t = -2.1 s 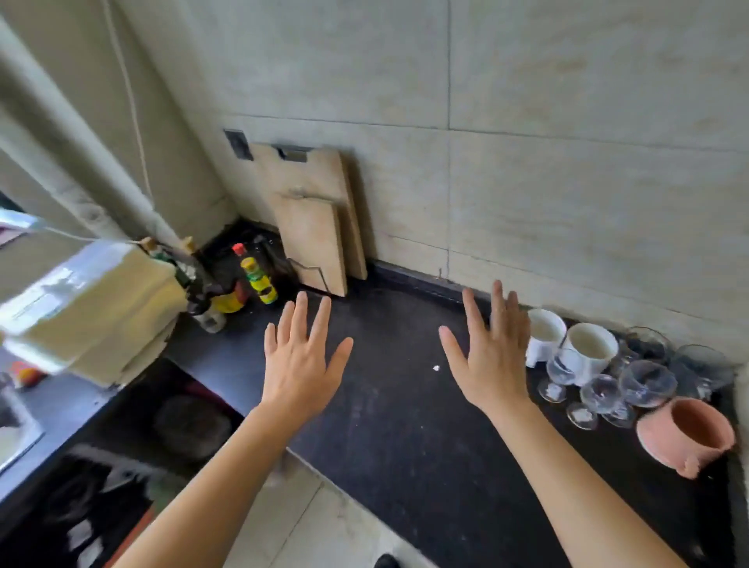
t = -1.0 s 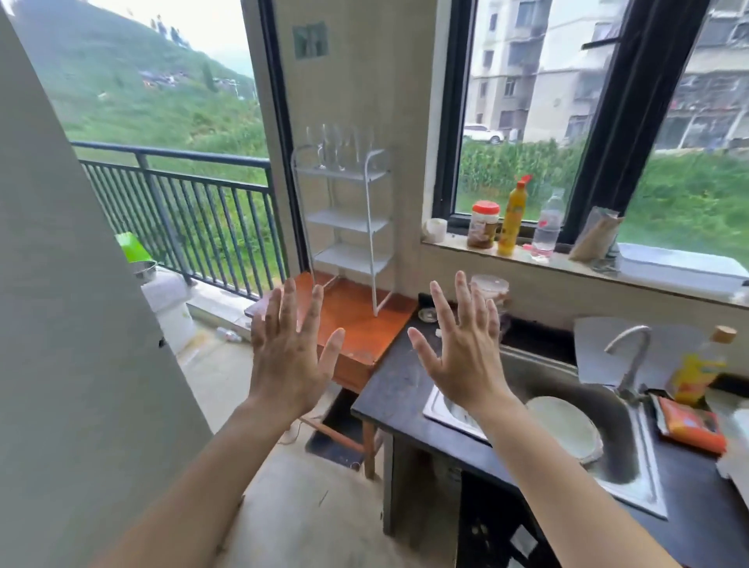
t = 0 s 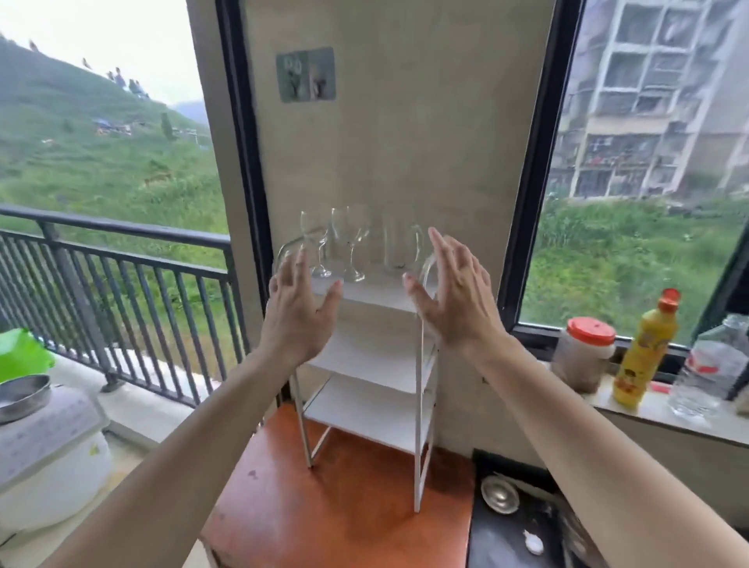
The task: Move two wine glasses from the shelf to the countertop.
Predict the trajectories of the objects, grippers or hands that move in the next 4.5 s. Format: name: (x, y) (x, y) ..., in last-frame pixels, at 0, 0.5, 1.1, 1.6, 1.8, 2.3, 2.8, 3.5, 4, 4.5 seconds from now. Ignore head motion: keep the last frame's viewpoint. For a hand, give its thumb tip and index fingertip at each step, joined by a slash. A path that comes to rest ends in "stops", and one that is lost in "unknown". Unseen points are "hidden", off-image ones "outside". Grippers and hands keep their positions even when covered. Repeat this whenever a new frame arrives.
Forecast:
clear stemmed wine glass: (353, 238) (353, 238) (355, 240) (317, 238) (310, 258) (495, 404) hidden hidden hidden hidden
clear glass mug with handle: (400, 244) (400, 244) (399, 248) (378, 235) (376, 242) (731, 481) hidden hidden hidden hidden
left hand: (337, 281)/(302, 241) (363, 232)/(343, 205) (363, 228)/(346, 221) (323, 231)/(303, 217) (318, 249)/(299, 235) (530, 419)/(495, 385) unknown
right hand: (410, 275)/(436, 229) (400, 229)/(422, 211) (389, 228)/(402, 226) (370, 230)/(384, 229) (368, 243)/(384, 242) (733, 523)/outside unknown

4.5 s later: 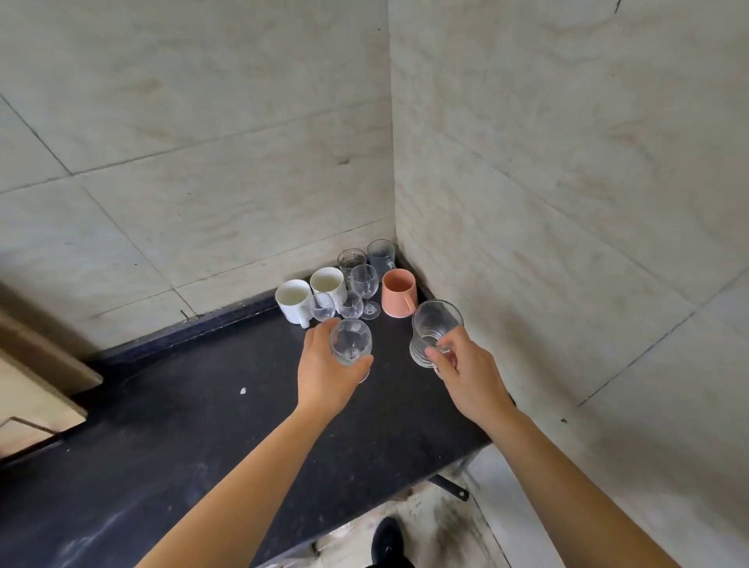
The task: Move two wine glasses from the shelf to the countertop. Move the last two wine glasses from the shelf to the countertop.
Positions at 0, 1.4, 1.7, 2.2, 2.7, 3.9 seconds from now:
clear stemmed wine glass: (351, 344) (386, 321) stops
clear glass mug with handle: (434, 331) (429, 328) (432, 308) stops
left hand: (372, 356)/(343, 321) (365, 300)/(351, 280) (257, 330)/(226, 309) unknown
right hand: (429, 350)/(440, 349) (423, 300)/(431, 286) (363, 291)/(370, 262) outside unknown

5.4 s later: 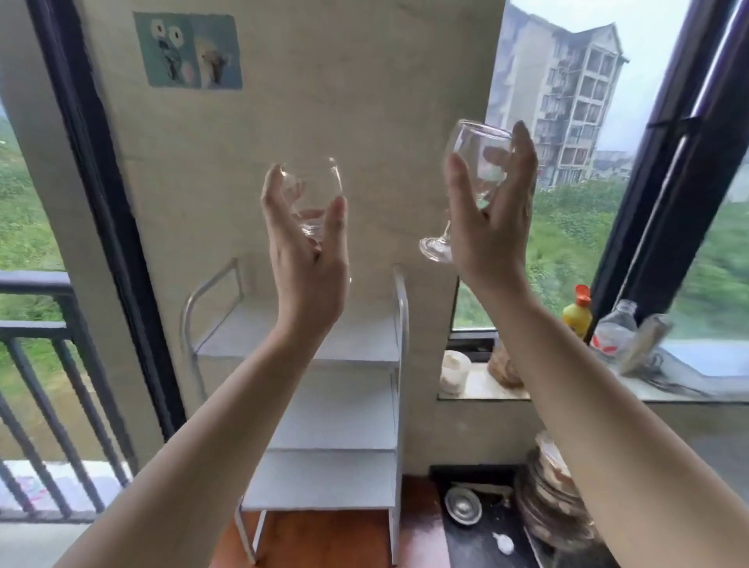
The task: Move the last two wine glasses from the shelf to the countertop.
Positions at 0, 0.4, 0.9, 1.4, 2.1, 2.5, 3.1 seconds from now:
clear stemmed wine glass: (315, 208) (644, 283) hidden hidden hidden hidden hidden
clear stemmed wine glass: (470, 176) outside hidden hidden hidden hidden hidden
left hand: (335, 203)/(282, 174) (709, 283)/(599, 224) unknown
right hand: (457, 158)/(518, 129) outside unknown

